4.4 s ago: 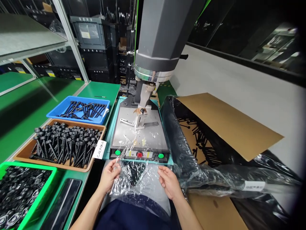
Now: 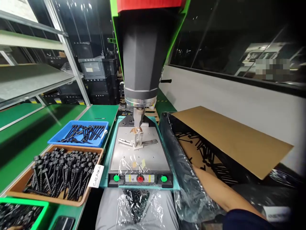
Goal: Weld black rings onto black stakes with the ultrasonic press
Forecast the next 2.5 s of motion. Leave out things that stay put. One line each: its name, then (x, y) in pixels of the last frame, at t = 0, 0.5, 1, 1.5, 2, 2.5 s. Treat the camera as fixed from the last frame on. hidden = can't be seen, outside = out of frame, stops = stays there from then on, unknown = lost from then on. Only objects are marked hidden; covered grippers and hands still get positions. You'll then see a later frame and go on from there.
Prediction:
black stake: hidden hidden (194, 138) (138, 172) (136, 178) (134, 180)
black ring: hidden hidden (91, 187) (123, 169) (123, 174) (125, 174)

